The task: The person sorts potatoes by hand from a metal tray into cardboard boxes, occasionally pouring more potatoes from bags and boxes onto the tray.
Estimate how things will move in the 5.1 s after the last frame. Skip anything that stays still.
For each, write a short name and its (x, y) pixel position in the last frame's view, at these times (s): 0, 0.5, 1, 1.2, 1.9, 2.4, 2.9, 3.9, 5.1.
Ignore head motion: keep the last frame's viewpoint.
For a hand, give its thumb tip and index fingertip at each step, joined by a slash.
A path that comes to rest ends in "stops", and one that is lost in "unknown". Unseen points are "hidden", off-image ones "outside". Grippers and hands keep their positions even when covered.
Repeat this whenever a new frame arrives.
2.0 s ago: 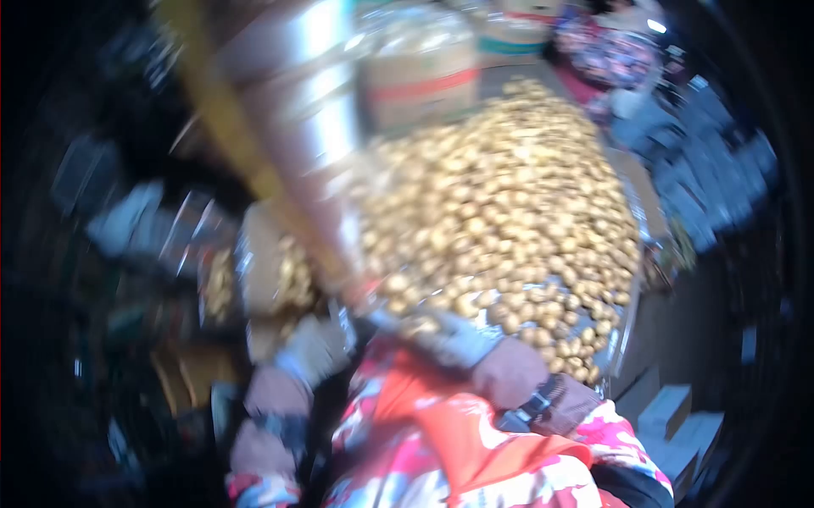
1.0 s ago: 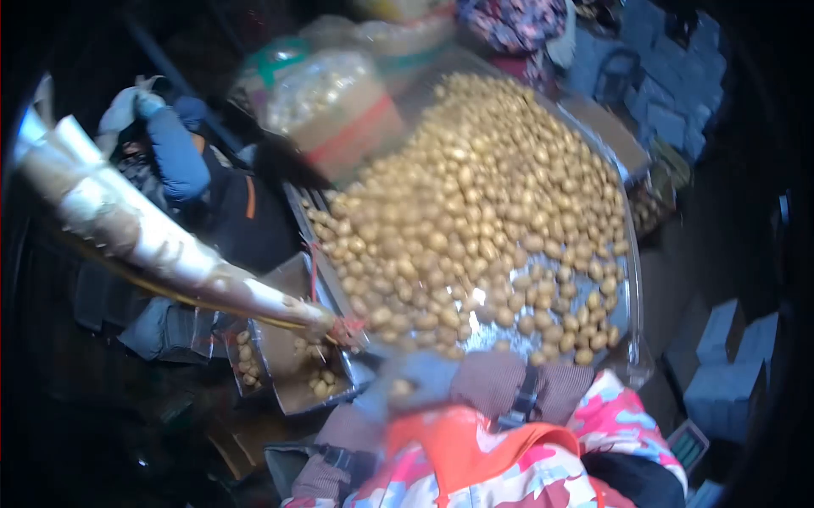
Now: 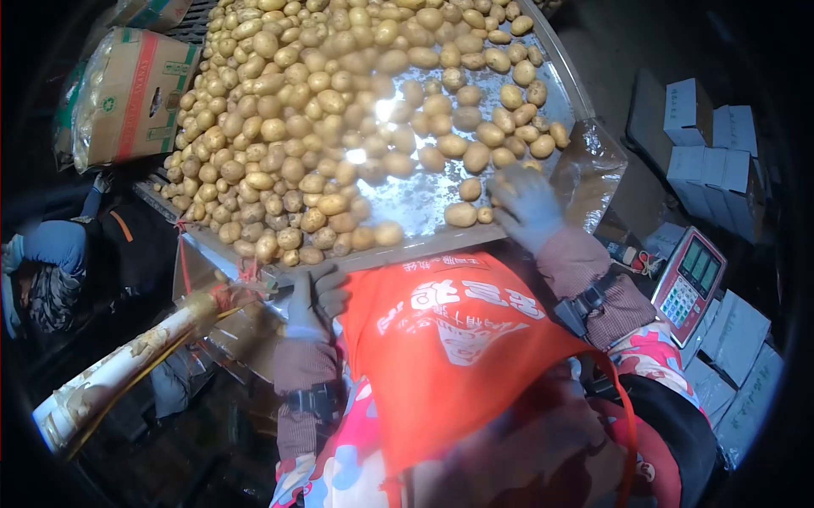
handful of small potatoes: hidden hidden hidden hidden hidden hidden (339, 274) (323, 280) (338, 280)
left hand: (296, 270)/(327, 267) (326, 233)/(353, 235) (321, 232)/(352, 234) (330, 230)/(358, 229) (345, 177)/(361, 176) (399, 202)/(420, 200) (350, 251)/(351, 255) (295, 260)/(316, 247) (308, 258)/(336, 243)
right hand: (501, 211)/(497, 184) (479, 118)/(484, 87) (449, 91)/(430, 82) (448, 90)/(444, 83) (477, 96)/(468, 73) (442, 118)/(437, 105) (396, 136)/(391, 121) (279, 203)/(258, 186) (303, 168)/(286, 159)

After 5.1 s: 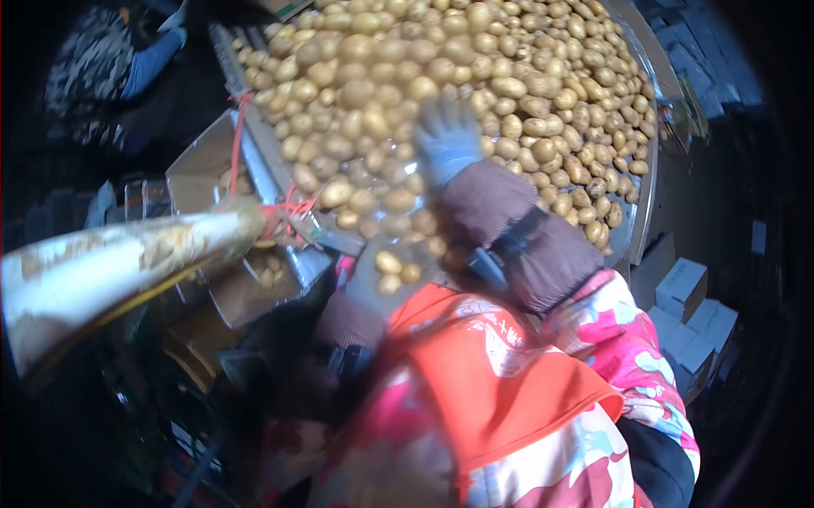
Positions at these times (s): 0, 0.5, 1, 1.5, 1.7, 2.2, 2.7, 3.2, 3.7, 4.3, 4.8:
handful of small potatoes: (396, 272) (392, 268) (406, 270) (407, 271) (413, 273) (402, 276) (407, 276) (375, 296) (367, 293) (261, 403) hidden
left hand: (378, 233)/(414, 235) (379, 231)/(402, 225) (406, 238)/(424, 235) (406, 235)/(425, 235) (419, 237)/(436, 235) (398, 240)/(425, 243) (394, 242)/(424, 245) (368, 276)/(389, 262) (361, 269)/(375, 251) (254, 406)/(252, 392) (296, 321)/(316, 307)
right hand: (427, 145)/(419, 124) (456, 232)/(454, 204) (524, 190)/(523, 171) (496, 187)/(500, 173) (475, 212)/(476, 196) (433, 198)/(434, 187) (405, 232)/(397, 219) (383, 193)/(380, 172) (419, 154)/(415, 145) (399, 167)/(388, 151) (393, 228)/(381, 209)

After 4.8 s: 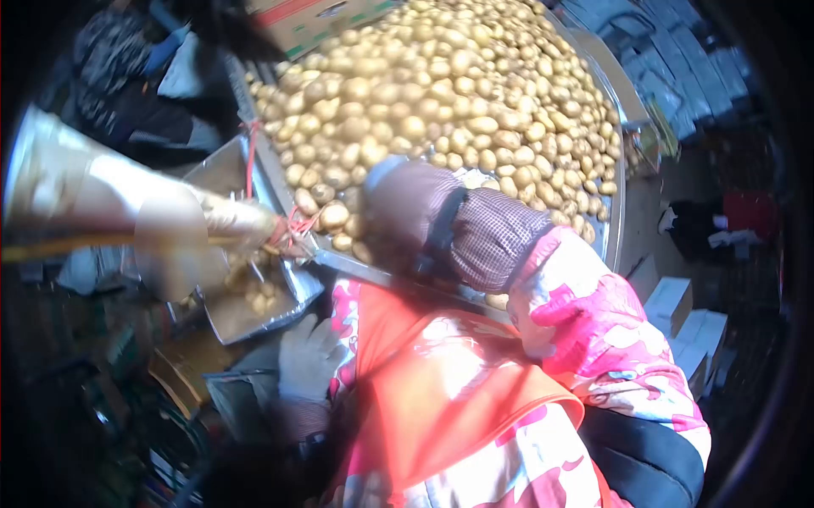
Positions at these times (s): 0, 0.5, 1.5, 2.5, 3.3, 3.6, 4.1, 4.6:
oblong yellow potato: hidden hidden hidden hidden (394, 269) (378, 279) (364, 262) (125, 285)
oval tan potato: hidden hidden hidden hidden (384, 294) (377, 303) (365, 286) (302, 335)
left hand: (285, 330)/(306, 316) (368, 259)/(397, 253) (219, 376)/(233, 366) (423, 278)/(422, 280) (395, 253)/(410, 251) (377, 261)/(393, 261) (356, 243)/(374, 243) (156, 326)/(160, 315)
right hand: (385, 227)/(374, 214) (383, 210)/(380, 192) (540, 257)/(547, 231) (469, 198)/(467, 192) (481, 183)/(491, 156) (438, 147)/(429, 125) (454, 153)/(454, 143) (413, 271)/(408, 272)

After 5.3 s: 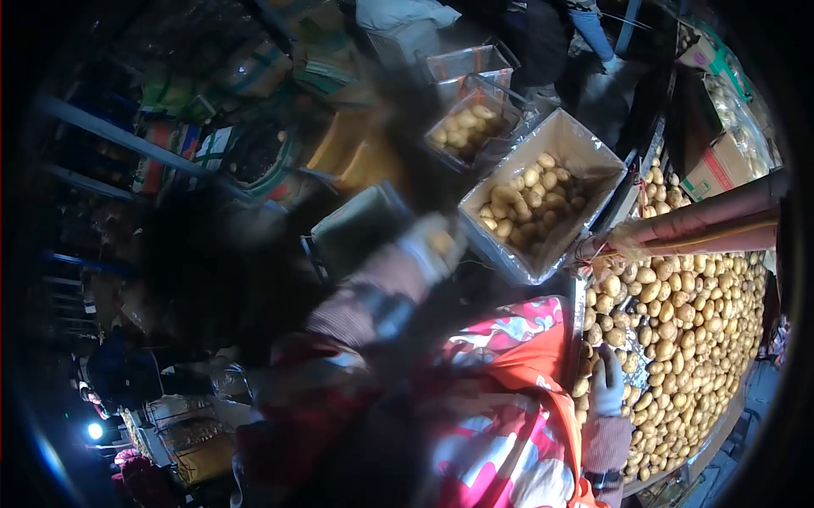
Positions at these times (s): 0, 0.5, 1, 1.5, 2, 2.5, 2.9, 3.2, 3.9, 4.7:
open taped cardboard box: outside outside outside outside outside (554, 503) (561, 506) stops
left hand: (445, 218)/(453, 222) (573, 307)/(567, 326) (596, 344)/(581, 358) (602, 356)/(588, 367) (602, 354)/(588, 366) (592, 346)/(581, 361) (595, 351)/(585, 365) (688, 339)/(684, 347) (756, 287)/(752, 265) (720, 359)/(724, 349)
right hand: (597, 362)/(601, 344) (578, 421)/(597, 413) (573, 480)/(581, 482) (588, 472)/(599, 479) (484, 481)/(482, 487) (486, 471)/(489, 472) (553, 502)/(552, 503) (596, 475)/(596, 482) (608, 479)/(606, 485) (603, 480)/(605, 486)

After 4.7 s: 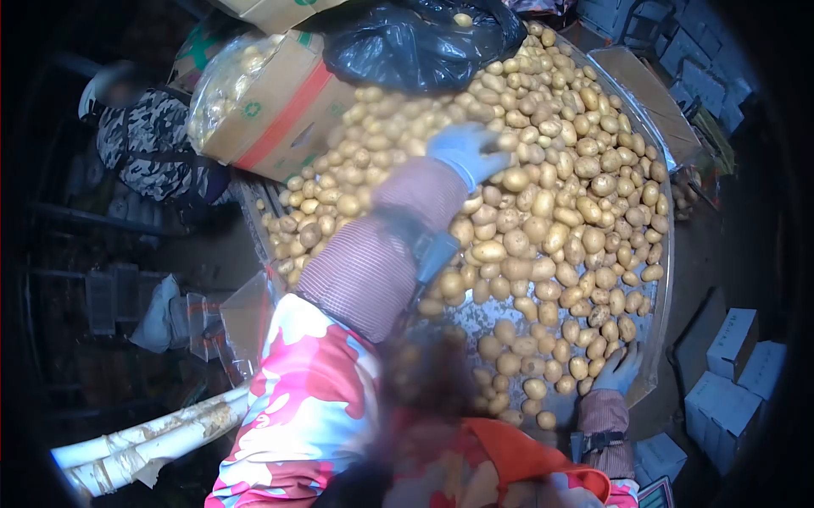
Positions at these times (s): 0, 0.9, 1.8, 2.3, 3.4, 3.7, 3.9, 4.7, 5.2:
left hand: (504, 162)/(496, 141) (449, 139)/(438, 121) (475, 294)/(472, 258) (428, 226)/(423, 210) (429, 191)/(429, 183) (439, 212)/(436, 195) (443, 219)/(444, 203) (486, 119)/(475, 97) (489, 140)/(500, 132)
right hand: (620, 351)/(634, 341) (621, 349)/(629, 338) (617, 349)/(633, 342) (589, 360)/(609, 350) (597, 353)/(614, 342) stops

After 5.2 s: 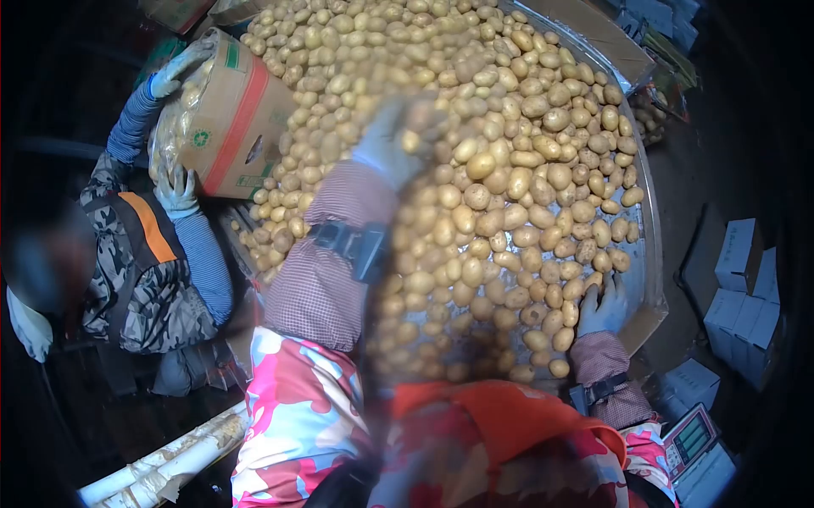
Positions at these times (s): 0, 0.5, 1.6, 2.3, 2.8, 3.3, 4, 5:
handful of brownish potatoes: (420, 127) hidden (433, 334) (230, 403) hidden hidden hidden hidden
left hand: (417, 106)/(430, 96) (494, 103)/(494, 83) (420, 317)/(438, 308) (245, 411)/(244, 403) (341, 410)/(363, 407) (399, 359)/(416, 358) (409, 360)/(432, 356) (436, 384)/(449, 365)
right hand: (596, 289)/(609, 274) (598, 290)/(611, 275) (598, 285)/(612, 274) (538, 315)/(543, 290) (474, 384)/(468, 362) (531, 374)/(536, 353) (483, 318)/(492, 299) (505, 304)/(511, 277)

